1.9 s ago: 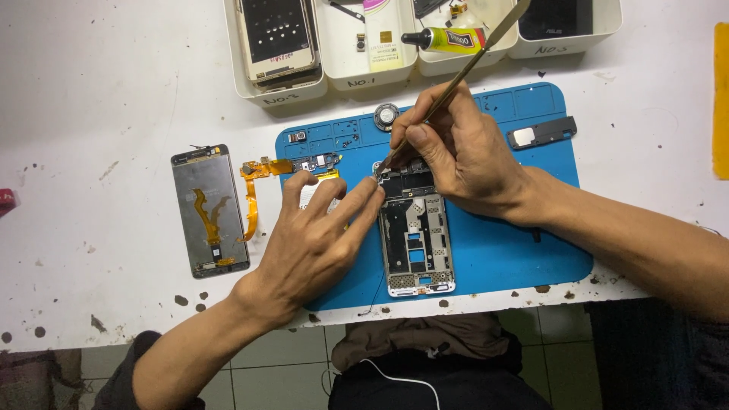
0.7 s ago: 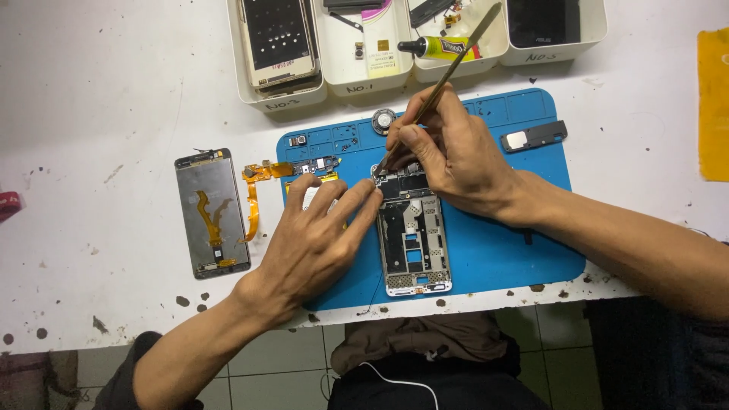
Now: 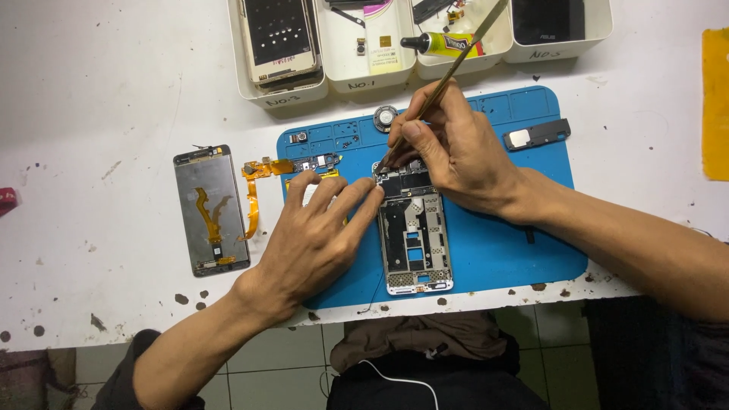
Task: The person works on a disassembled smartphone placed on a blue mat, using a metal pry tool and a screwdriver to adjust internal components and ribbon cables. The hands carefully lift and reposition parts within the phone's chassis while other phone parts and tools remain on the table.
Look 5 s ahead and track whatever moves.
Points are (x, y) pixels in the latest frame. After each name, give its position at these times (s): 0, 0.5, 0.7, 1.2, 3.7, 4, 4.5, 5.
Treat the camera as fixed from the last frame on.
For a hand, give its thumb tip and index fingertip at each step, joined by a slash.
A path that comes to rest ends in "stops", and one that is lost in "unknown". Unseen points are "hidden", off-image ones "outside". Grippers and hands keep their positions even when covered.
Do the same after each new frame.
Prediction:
metal pry tool: (445, 81) (452, 76) (463, 75) (476, 122) (441, 145) stops
left hand: (361, 202)/(376, 189) (355, 203)/(376, 189) (350, 200)/(374, 185) (341, 208)/(376, 179) outside/(124, 126) (212, 141)/(207, 180) (231, 125)/(238, 130) (284, 139)/(280, 120)
right hand: (403, 127)/(407, 116) (422, 106)/(421, 99) (449, 128)/(446, 111) (505, 142)/(477, 115) unknown

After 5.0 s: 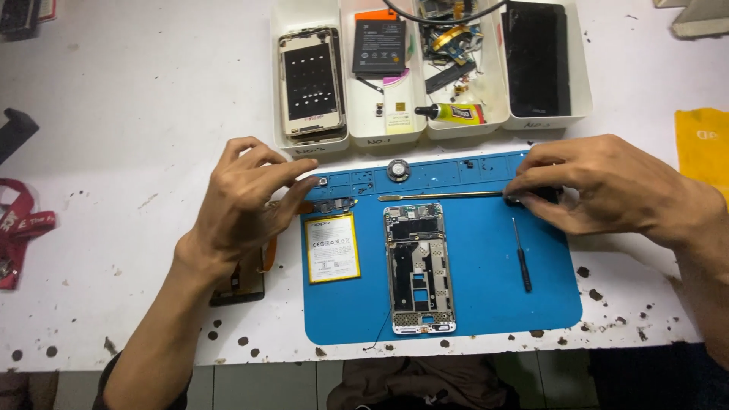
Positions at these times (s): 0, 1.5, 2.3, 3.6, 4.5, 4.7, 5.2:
small black screwdriver: (522, 254) (460, 164) (440, 178) (437, 175) (436, 175) (429, 176) (447, 177)
left hand: (314, 182)/(313, 167) (407, 226)/(413, 186) (393, 218)/(404, 185) (406, 226)/(410, 184) (408, 227)/(410, 185) stops
right hand: (527, 208)/(506, 194) (460, 179)/(441, 151) (451, 190)/(434, 170) (457, 188)/(439, 171) (453, 192)/(438, 172) (447, 191)/(430, 170) (462, 193)/(447, 172)

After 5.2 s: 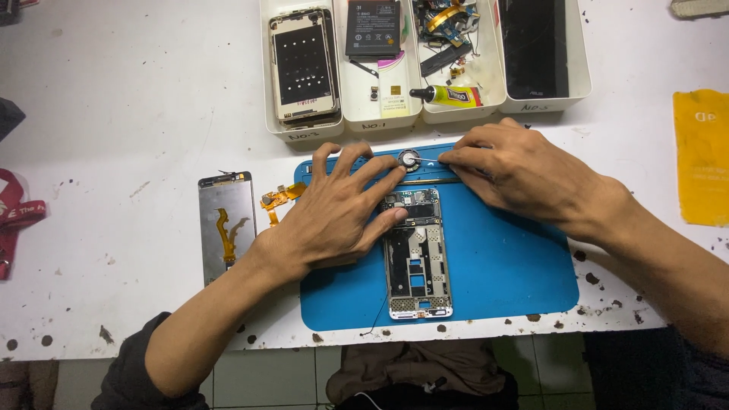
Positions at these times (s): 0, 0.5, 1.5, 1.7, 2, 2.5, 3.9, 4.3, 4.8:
right hand: (457, 178)/(441, 157) (454, 175)/(441, 158) (450, 177)/(438, 157) (459, 177)/(442, 156) (451, 175)/(439, 157) (440, 175)/(429, 158) (447, 170)/(438, 155) (441, 175)/(428, 158) (452, 169)/(437, 153)

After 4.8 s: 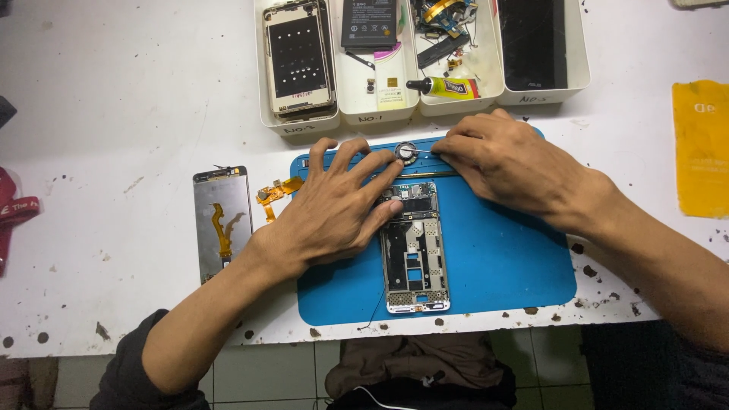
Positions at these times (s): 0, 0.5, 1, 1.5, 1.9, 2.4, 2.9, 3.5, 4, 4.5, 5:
small black screwdriver: (434, 153) (483, 136) (474, 173) (493, 172) (506, 130) (485, 142) (488, 140) (461, 161) stops
left hand: (399, 208)/(401, 165) (398, 207)/(402, 165) (321, 148)/(322, 123) (282, 137)/(285, 126) (308, 155)/(309, 142) (321, 164)/(324, 149) (320, 164)/(324, 149) (370, 214)/(380, 189) (399, 250)/(400, 209) (405, 252)/(411, 210) (405, 251)/(411, 210)
right hand: (450, 162)/(435, 147) (493, 141)/(480, 130) (480, 194)/(457, 176) (510, 189)/(482, 169) (506, 147)/(500, 128) (486, 156)/(481, 139) (488, 154)/(483, 136) (467, 161)/(460, 149) (467, 160)/(460, 155) stops

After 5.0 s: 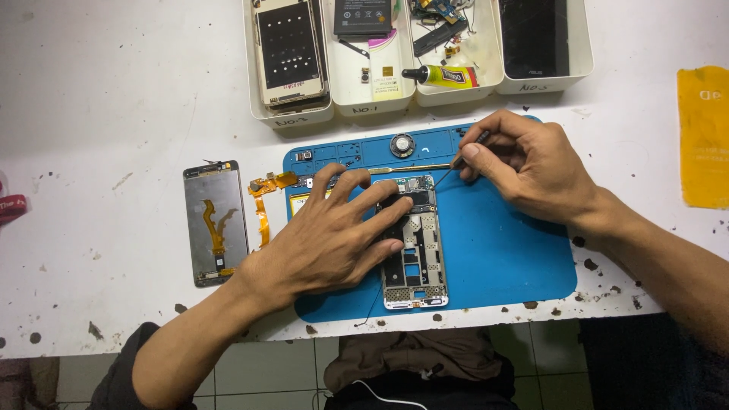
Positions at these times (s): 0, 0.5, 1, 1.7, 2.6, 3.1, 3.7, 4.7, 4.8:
small black screwdriver: (460, 158) (460, 158) (461, 158) (464, 169) (437, 178) stops
right hand: (467, 154)/(462, 149) (467, 153)/(462, 147) (466, 154)/(463, 147) (461, 176)/(458, 157) (444, 190)/(430, 155) (447, 184)/(434, 172) (444, 184)/(438, 172) stops

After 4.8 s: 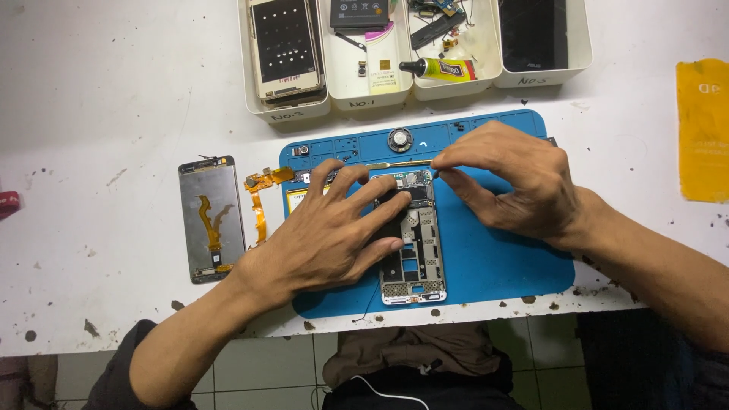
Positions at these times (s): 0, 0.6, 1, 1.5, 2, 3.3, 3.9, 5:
small black screwdriver: (436, 173) (435, 173) (435, 173) (436, 173) (434, 175) (438, 148) (436, 145) (481, 158)
left hand: (402, 247)/(404, 199) (402, 246)/(404, 200) (402, 246)/(404, 200) (403, 246)/(405, 200) (402, 246)/(404, 200) (404, 200)/(398, 153) (406, 204)/(397, 151) (348, 175)/(353, 138)
right hand: (441, 174)/(439, 164) (439, 177)/(438, 167) (439, 178)/(435, 168) (439, 178)/(441, 166) (441, 176)/(434, 167) (452, 165)/(445, 144) (449, 161)/(445, 141) (495, 167)/(476, 150)

